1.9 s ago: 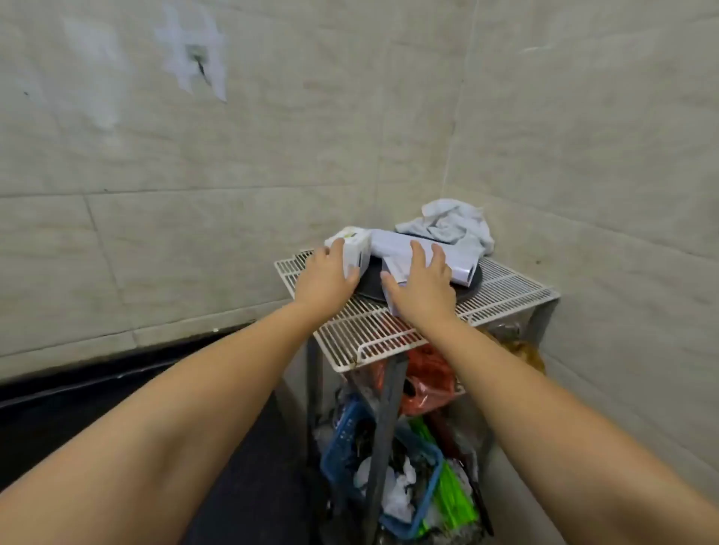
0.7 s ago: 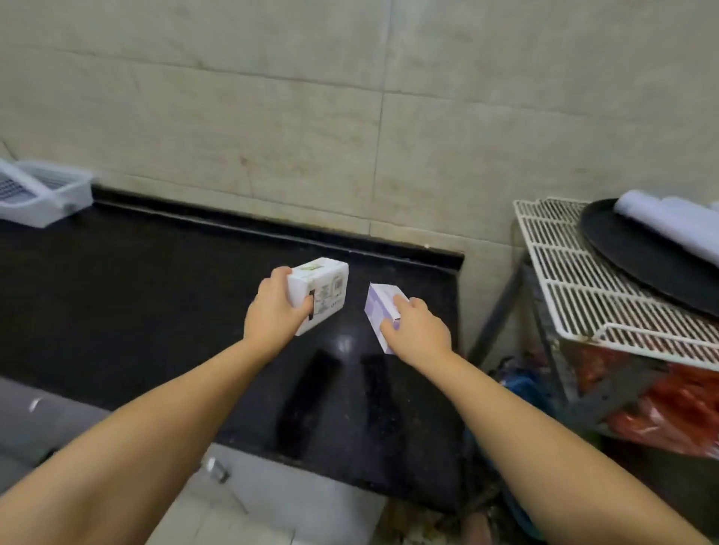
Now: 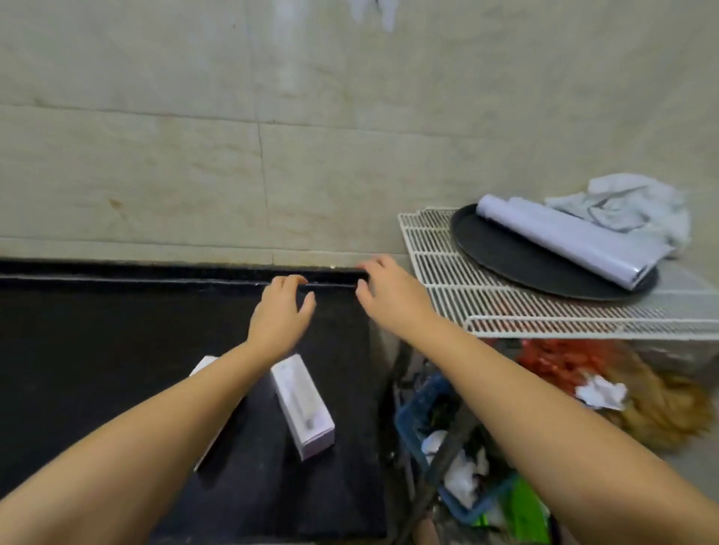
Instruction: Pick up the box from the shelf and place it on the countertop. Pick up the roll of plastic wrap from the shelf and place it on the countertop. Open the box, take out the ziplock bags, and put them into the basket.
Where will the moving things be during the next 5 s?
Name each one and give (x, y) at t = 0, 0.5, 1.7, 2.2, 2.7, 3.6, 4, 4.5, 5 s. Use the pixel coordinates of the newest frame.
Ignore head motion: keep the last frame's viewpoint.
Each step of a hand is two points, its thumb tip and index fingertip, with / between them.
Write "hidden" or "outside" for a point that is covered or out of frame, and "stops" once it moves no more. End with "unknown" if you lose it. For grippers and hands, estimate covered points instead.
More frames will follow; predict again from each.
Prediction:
purple and white ziplock bag box: (301, 406) (301, 406) (301, 406) (306, 399) (64, 392) outside outside outside outside
thick white plastic wrap roll: (559, 240) (570, 230) (402, 177) (344, 337) (148, 311) outside outside outside outside
printed paper wrapper with white inside: (584, 236) (601, 227) (414, 186) (351, 342) (150, 317) outside outside outside outside
left hand: (310, 294)/(303, 282) (536, 263)/(516, 274) (342, 291)/(344, 295) (329, 390)/(286, 362) (63, 387)/(38, 352) outside outside outside outside
right hand: (359, 277)/(358, 262) (542, 262)/(546, 226) (367, 179)/(379, 193) (325, 333)/(346, 334) (140, 306)/(165, 317) outside outside outside outside

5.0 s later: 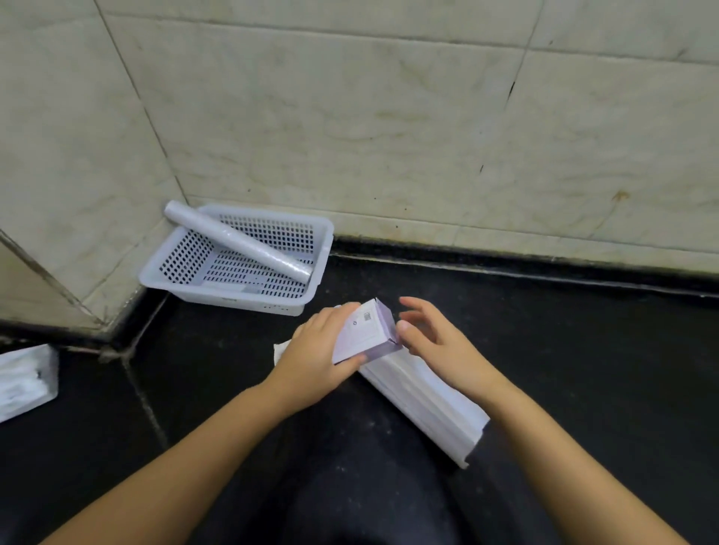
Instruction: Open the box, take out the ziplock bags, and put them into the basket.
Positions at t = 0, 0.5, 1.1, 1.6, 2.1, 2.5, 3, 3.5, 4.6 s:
purple and white ziplock bag box: (351, 335) (367, 316) (382, 320) (376, 291) (368, 295) (366, 291) (311, 330) (302, 435) (302, 435)
clear ziplock bags with blue seals: hidden hidden (425, 315) (413, 283) (420, 289) (428, 286) (414, 268) (354, 293) (255, 275)
left hand: (370, 351)/(361, 301) (381, 338)/(379, 290) (402, 345)/(404, 293) (392, 312)/(387, 261) (380, 315)/(394, 270) (380, 311)/(385, 265) (329, 349)/(318, 306) (261, 281)/(277, 278) (217, 257)/(232, 250)
right hand: (396, 321)/(397, 296) (438, 294)/(415, 289) (428, 274)/(419, 267) (444, 294)/(418, 286) (417, 294)/(424, 297) (442, 283)/(454, 292) (481, 259)/(496, 267) (409, 287)/(420, 291) (242, 261)/(240, 259)

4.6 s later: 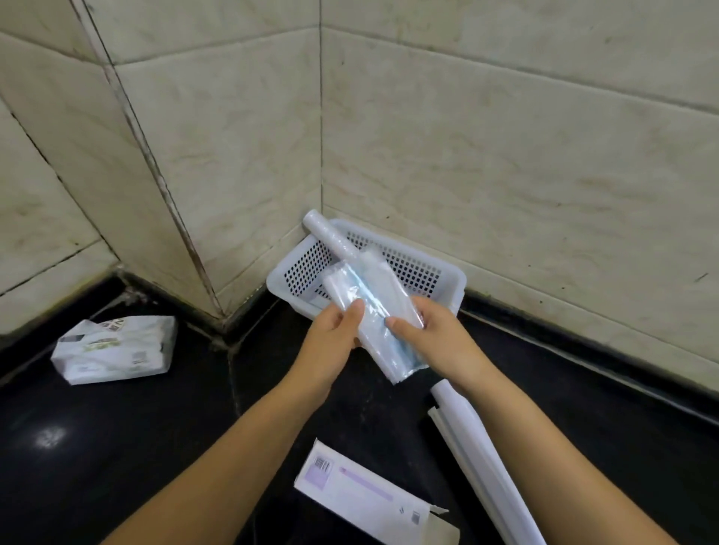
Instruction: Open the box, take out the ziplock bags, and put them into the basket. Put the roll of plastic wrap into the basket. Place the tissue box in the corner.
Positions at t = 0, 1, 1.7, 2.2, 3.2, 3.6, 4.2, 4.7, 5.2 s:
white rectangular tissue pack: hidden hidden hidden hidden hidden hidden outside outside (556, 433)
thick white plastic wrap roll: (485, 463) (485, 463) (473, 451) (517, 349) (366, 280) stops
printed paper wrapper with white inside: (470, 474) (470, 474) (496, 516) (488, 516) stops
clear ziplock bags with blue seals: (376, 315) (342, 304) stops
left hand: (362, 302)/(378, 298) (326, 306)/(320, 321) (457, 477)/(464, 486) (419, 377)/(415, 380) (370, 322)/(363, 326) outside/(709, 489) outside outside (434, 446)/(441, 429)
right hand: (385, 314)/(381, 309) (349, 310)/(359, 301) (500, 507)/(514, 470) (526, 379)/(540, 347) (448, 304)/(455, 279) outside outside outside (553, 443)/(579, 381)

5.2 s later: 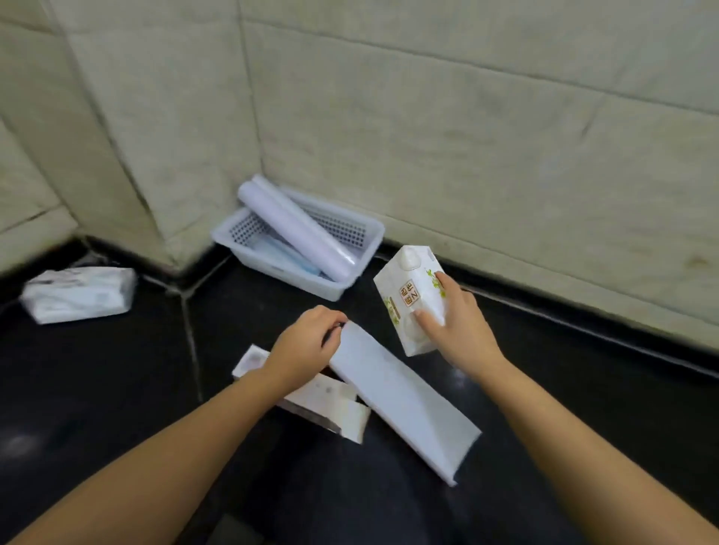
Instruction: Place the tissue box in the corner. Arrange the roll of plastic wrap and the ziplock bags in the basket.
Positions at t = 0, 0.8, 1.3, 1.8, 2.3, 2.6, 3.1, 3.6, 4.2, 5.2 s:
white rectangular tissue pack: (411, 297) (146, 340) (142, 359) (98, 331) (70, 291) (64, 294) stops
clear ziplock bags with blue seals: (281, 254) (281, 254) (281, 254) (281, 254) (281, 254) (280, 253) (279, 250) (286, 263) (311, 227) (284, 259)
crumpled opened white tissue pack: (79, 293) (91, 295) (153, 321) (88, 302) (49, 264) (41, 265) stops
left hand: (335, 327)/(343, 318) (55, 307)/(54, 309) (102, 333)/(110, 322) (18, 311)/(38, 302) outside/(4, 271) (76, 260)/(75, 245) (260, 220)/(271, 227) (279, 232)/(288, 239) (279, 270)/(276, 274) (270, 260)/(291, 241)
right hand: (416, 310)/(439, 270) (177, 309)/(177, 303) (132, 341)/(185, 311) (120, 293)/(121, 290) (73, 239)/(88, 239) (233, 225)/(221, 233) (296, 257)/(295, 266) (285, 268)/(294, 263) (319, 222)/(314, 216) (302, 230)/(299, 241)

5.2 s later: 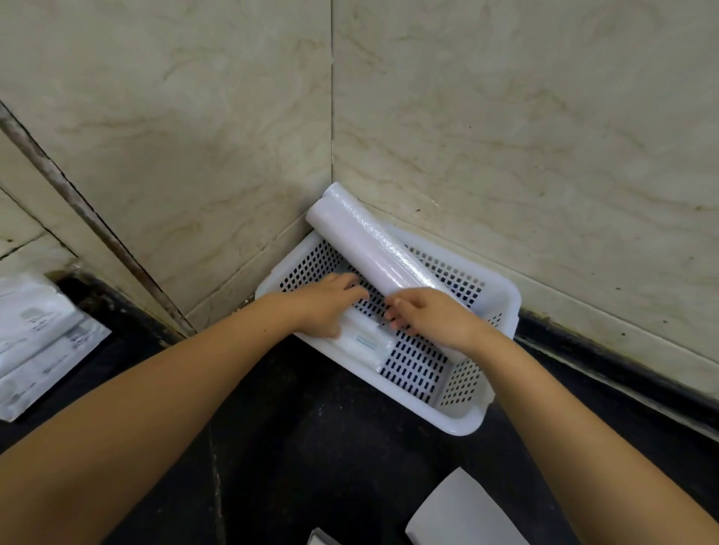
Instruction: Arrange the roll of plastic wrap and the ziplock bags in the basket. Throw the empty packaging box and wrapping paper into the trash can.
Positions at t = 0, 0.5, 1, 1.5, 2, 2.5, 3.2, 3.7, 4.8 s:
purple and white ziplock bag box: (321, 538) (321, 538) (321, 538) (321, 538) (321, 538) outside outside hidden hidden
thick white plastic wrap roll: (382, 270) (387, 268) (414, 227) (395, 261) (402, 280) (402, 280) (402, 280) hidden hidden
printed paper wrapper with white inside: (463, 515) (463, 515) (463, 515) (463, 515) (463, 515) outside hidden hidden hidden
thin shiny plastic wrap roll: (395, 247) (395, 247) (382, 282) (380, 288) (378, 302) (378, 302) (378, 302) hidden hidden
left hand: (334, 328)/(365, 295) (338, 278)/(359, 285) (372, 281)/(389, 264) (370, 294)/(387, 265) (406, 489)/(421, 429) outside outside unknown
right hand: (392, 298)/(383, 308) (395, 298)/(402, 260) (421, 261)/(430, 225) (410, 275)/(422, 247) (513, 465)/(503, 431) outside unknown

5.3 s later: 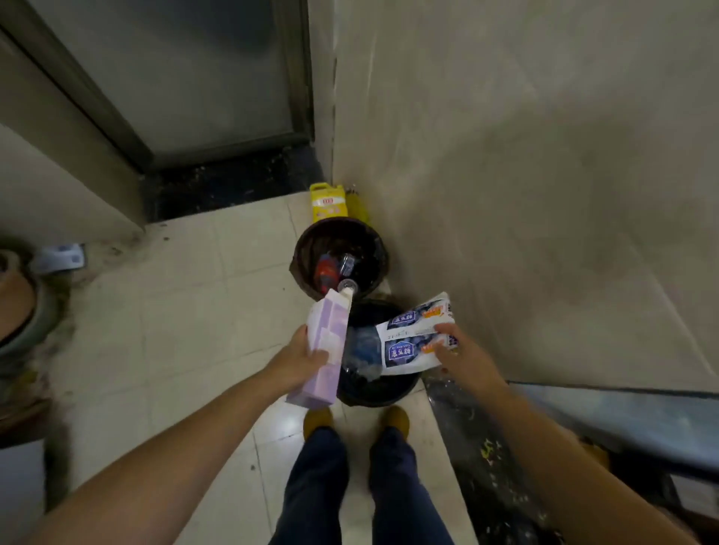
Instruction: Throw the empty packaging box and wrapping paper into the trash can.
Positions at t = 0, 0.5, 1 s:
purple and white ziplock bag box: (324, 348) (353, 352) (362, 352)
printed paper wrapper with white inside: (416, 336) (389, 344) (385, 344)
left hand: (330, 346)/(312, 325) (356, 359)/(345, 352) (347, 333)/(338, 322)
right hand: (437, 341)/(434, 328) (382, 361)/(391, 349) (390, 330)/(396, 334)

